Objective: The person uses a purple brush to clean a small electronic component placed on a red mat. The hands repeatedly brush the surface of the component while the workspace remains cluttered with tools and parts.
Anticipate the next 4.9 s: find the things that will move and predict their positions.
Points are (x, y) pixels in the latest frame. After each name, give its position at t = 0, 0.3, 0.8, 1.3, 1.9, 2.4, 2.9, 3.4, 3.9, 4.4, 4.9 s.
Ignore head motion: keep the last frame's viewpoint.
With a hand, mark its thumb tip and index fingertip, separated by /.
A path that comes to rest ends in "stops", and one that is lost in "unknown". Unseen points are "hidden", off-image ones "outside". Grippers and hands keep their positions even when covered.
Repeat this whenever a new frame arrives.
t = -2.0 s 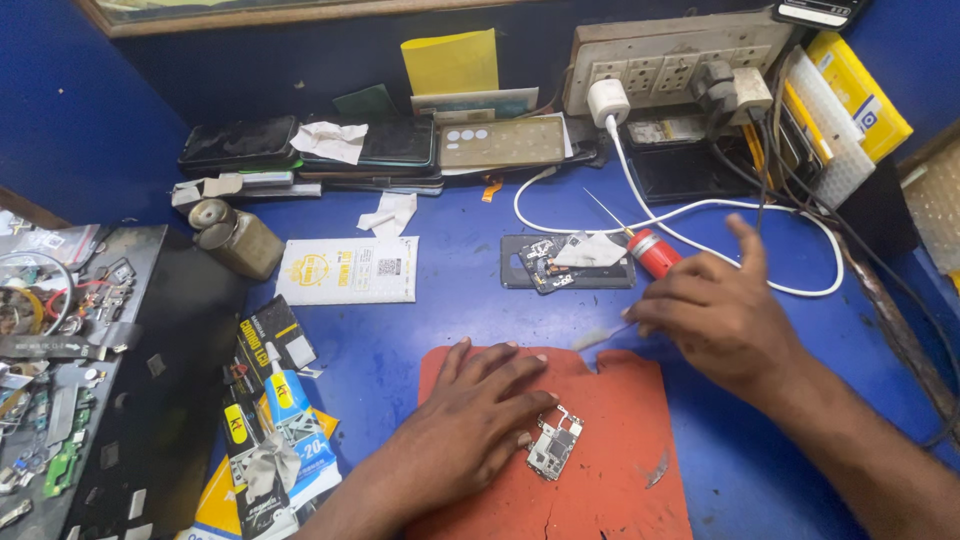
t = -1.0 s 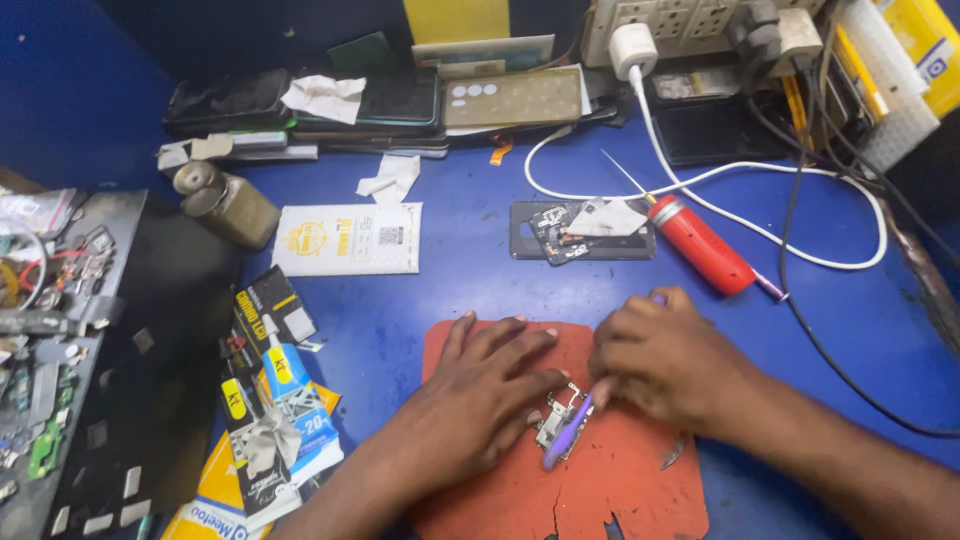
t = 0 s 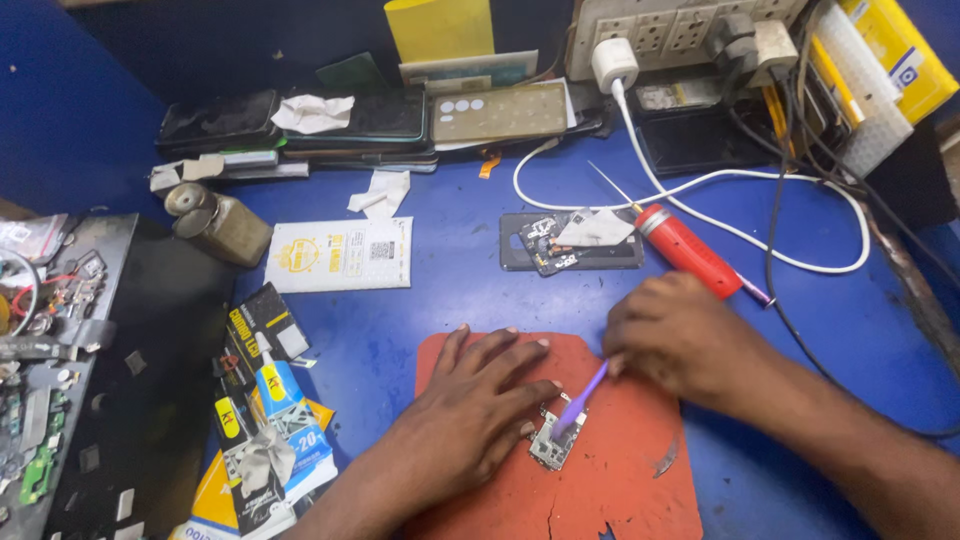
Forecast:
purple toothbrush: (582, 397) (578, 397) (569, 439) (583, 399) (584, 396) (585, 408) (573, 433) (588, 395) (586, 415) (576, 424) (587, 399)
right hand: (610, 378)/(604, 366) (601, 385)/(597, 364) (607, 409)/(606, 386) (617, 385)/(610, 369) (620, 379)/(608, 365) (622, 389)/(614, 377) (621, 399)/(614, 383) (623, 383)/(612, 366) (624, 398)/(618, 383) (625, 396)/(619, 381) (624, 386)/(615, 370)

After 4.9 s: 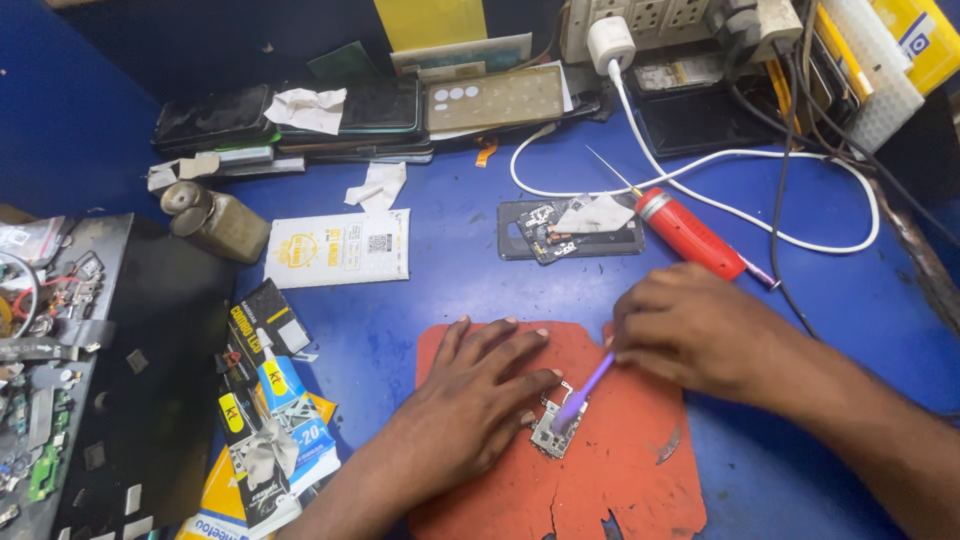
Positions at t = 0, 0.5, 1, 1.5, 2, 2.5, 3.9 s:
purple toothbrush: (586, 388) (570, 431) (585, 388) (584, 396) (574, 430) (588, 385) (578, 418)
right hand: (624, 374)/(615, 358) (624, 396)/(612, 377) (626, 373)/(619, 359) (629, 376)/(616, 362) (622, 395)/(610, 377) (627, 371)/(612, 352) (626, 391)/(608, 376)

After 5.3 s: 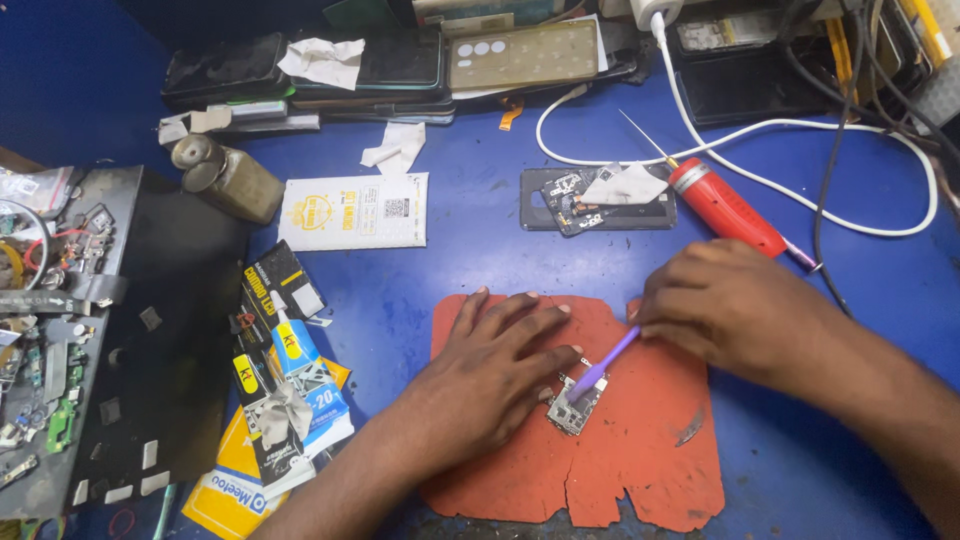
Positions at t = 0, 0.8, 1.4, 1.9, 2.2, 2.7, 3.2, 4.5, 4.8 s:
purple toothbrush: (607, 361) (592, 399) (590, 403) (603, 363) (604, 363) (606, 367) (590, 402) (592, 408) (588, 401)
right hand: (647, 348)/(623, 326) (657, 369)/(628, 354) (653, 365)/(627, 348) (655, 342)/(641, 326) (654, 349)/(639, 329) (653, 353)/(632, 331) (648, 366)/(628, 349) (643, 373)/(626, 355) (654, 367)/(628, 347)

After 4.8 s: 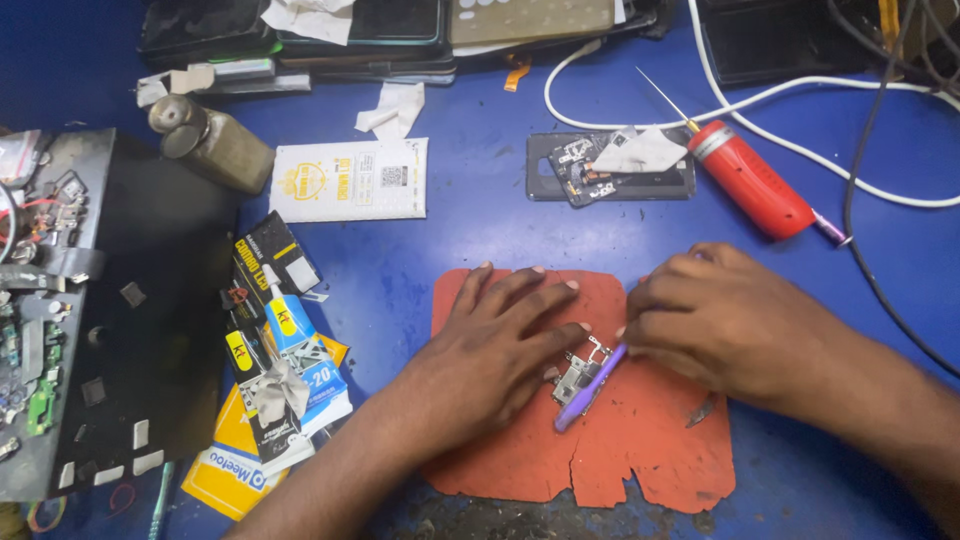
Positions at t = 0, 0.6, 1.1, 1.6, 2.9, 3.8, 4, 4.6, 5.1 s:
purple toothbrush: (595, 384) (599, 371) (623, 333) (599, 385) (607, 364) (611, 354) (602, 366) (617, 342) (617, 351)
right hand: (667, 349)/(640, 328) (670, 348)/(647, 325) (666, 319)/(645, 299) (662, 354)/(641, 334) (668, 346)/(648, 327) (668, 341)/(644, 323) (673, 344)/(647, 325) (668, 322)/(654, 302) (670, 336)/(651, 320)

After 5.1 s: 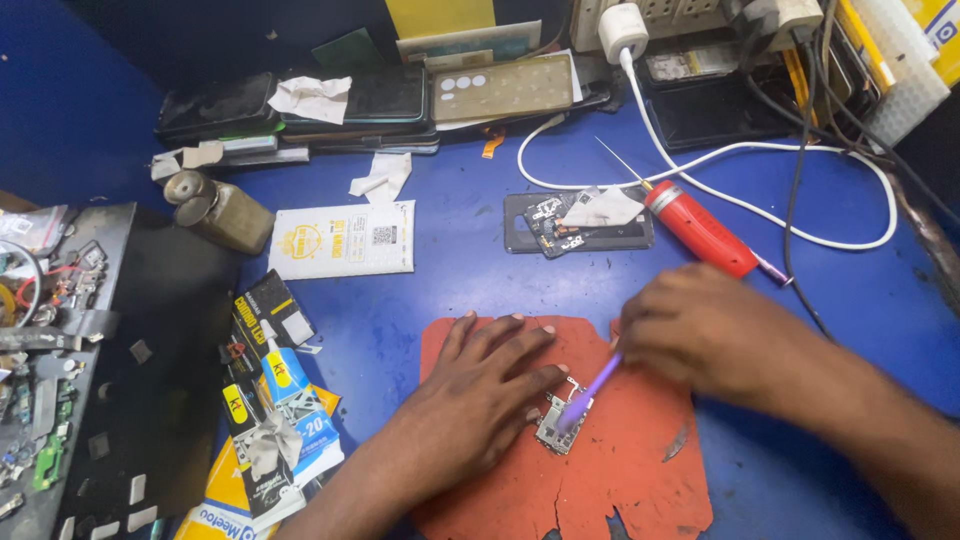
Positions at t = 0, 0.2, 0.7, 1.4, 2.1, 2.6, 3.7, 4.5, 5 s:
purple toothbrush: (593, 388) (578, 421) (597, 367) (581, 383) (563, 417) (573, 377) (581, 385) (580, 411) (601, 357)
right hand: (639, 372)/(621, 358) (634, 382)/(612, 366) (637, 356)/(612, 336) (630, 366)/(613, 351) (624, 380)/(607, 366) (621, 362)/(609, 350) (630, 373)/(608, 361) (651, 368)/(612, 354) (652, 329)/(631, 333)

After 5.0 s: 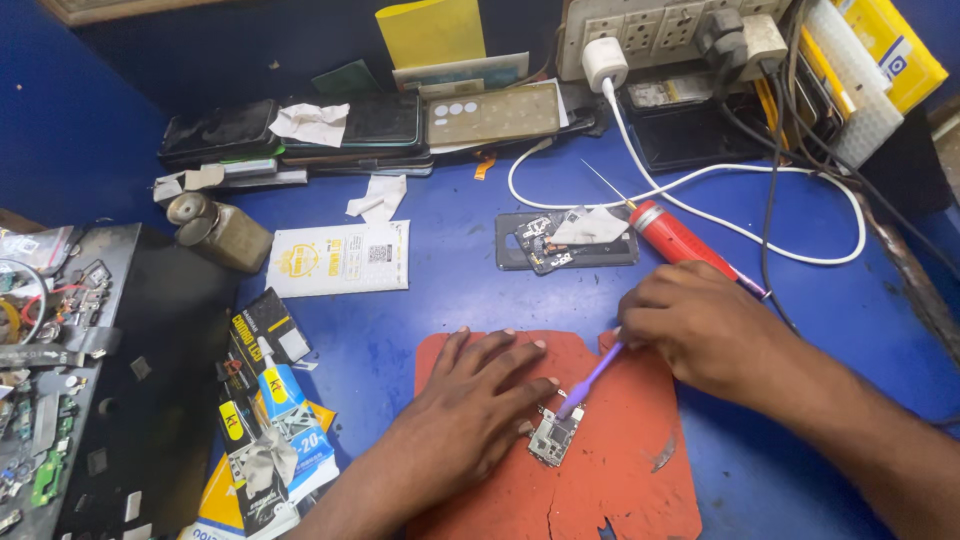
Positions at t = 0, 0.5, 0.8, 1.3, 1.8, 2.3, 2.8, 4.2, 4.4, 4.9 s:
purple toothbrush: (594, 375) (574, 428) (573, 429) (594, 379) (571, 429) (591, 386) (577, 422) (592, 383) (577, 422) (581, 400)
right hand: (642, 347)/(622, 350) (646, 378)/(618, 378) (641, 379)/(618, 381) (638, 358)/(618, 356) (641, 387)/(613, 380) (638, 358)/(611, 354) (655, 389)/(617, 380) (626, 360)/(605, 354) (656, 394)/(617, 382) (659, 379)/(618, 368)

